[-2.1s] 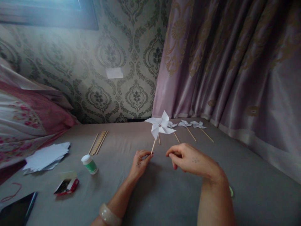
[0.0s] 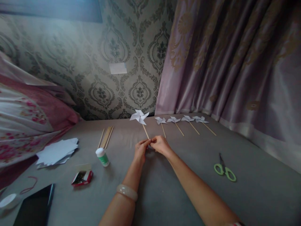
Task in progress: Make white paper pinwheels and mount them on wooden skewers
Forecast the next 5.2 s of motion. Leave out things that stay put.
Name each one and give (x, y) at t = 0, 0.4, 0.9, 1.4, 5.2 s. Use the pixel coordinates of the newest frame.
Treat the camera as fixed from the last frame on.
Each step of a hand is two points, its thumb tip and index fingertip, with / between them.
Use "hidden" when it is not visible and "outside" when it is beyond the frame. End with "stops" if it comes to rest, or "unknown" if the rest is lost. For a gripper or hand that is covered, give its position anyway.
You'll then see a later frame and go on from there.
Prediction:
white paper pinwheel on wooden skewer: (141, 119) (141, 121) (149, 122) (149, 123) hidden
right hand: (149, 143)/(150, 143) (151, 143)/(152, 143) (154, 140)/(154, 139) (153, 139)/(154, 137) unknown

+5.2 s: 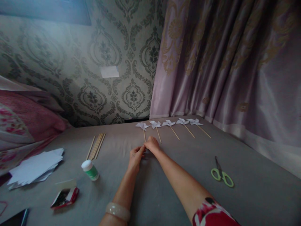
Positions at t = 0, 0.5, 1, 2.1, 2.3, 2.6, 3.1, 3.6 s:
green-handled scissors: (220, 173) (220, 173) (220, 173) (228, 175) (228, 175) (222, 173) (225, 174) (223, 169)
left hand: (146, 145)/(146, 149) (146, 145)/(146, 148) (146, 145)/(146, 148) (147, 152)/(143, 148) stops

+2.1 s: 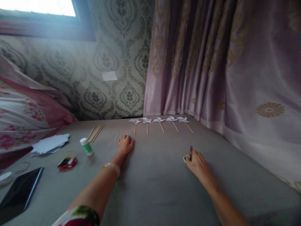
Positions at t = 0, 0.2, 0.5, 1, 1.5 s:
right hand: (188, 155)/(189, 156) (188, 159)/(193, 162) (188, 161)/(191, 163) (188, 159)/(191, 161) (187, 156)/(190, 159)

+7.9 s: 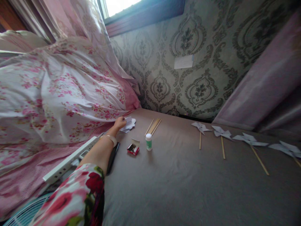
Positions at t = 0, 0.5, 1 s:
white square paper sheet: (127, 122) (123, 110) (184, 157)
left hand: (126, 121)/(126, 121) (116, 112)/(115, 109) (174, 158)/(173, 152)

